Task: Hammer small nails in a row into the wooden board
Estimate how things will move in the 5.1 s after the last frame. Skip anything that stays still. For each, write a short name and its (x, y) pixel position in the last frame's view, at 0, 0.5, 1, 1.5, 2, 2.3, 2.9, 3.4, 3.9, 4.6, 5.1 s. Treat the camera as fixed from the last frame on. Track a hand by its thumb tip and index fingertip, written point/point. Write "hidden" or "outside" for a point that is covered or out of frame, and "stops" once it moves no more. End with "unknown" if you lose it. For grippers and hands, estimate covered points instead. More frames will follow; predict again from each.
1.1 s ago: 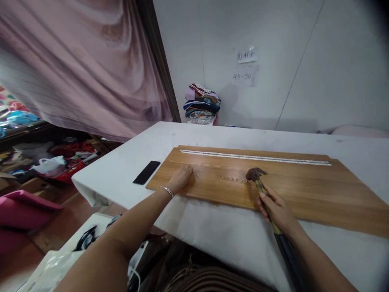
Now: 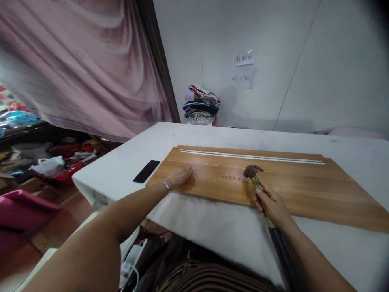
small metal nail: hidden hidden (202, 171) (228, 178) (245, 174) (248, 175) (250, 175) (250, 175) (248, 177) stops
left hand: (188, 174)/(189, 176) (188, 174)/(188, 176) (200, 173)/(201, 174) (224, 181)/(226, 183) (241, 174)/(243, 177) (245, 176)/(246, 179) (248, 177)/(245, 178) (249, 177)/(249, 178) (247, 178)/(246, 180) (216, 162)/(216, 162) (205, 165)/(203, 166)
right hand: (255, 188)/(252, 176) (254, 188)/(252, 176) (253, 189)/(251, 177) (253, 189)/(250, 178) (262, 183)/(261, 172) (263, 183)/(261, 172) (262, 183)/(261, 171) (263, 183)/(262, 172) (261, 184)/(262, 172) (259, 186)/(259, 174) (259, 187)/(258, 175)

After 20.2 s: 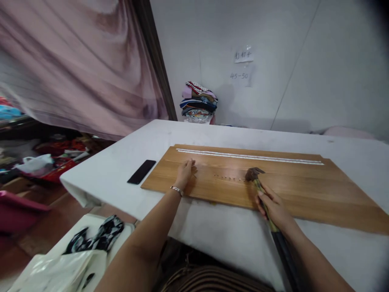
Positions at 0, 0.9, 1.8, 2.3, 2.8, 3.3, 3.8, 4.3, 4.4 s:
left hand: (191, 160)/(196, 163) (197, 175)/(195, 177) (198, 176)/(195, 179) (195, 175)/(195, 175) (193, 174)/(194, 172) (192, 173)/(193, 169) (195, 174)/(196, 174) (192, 173)/(194, 172) (192, 173)/(194, 172)

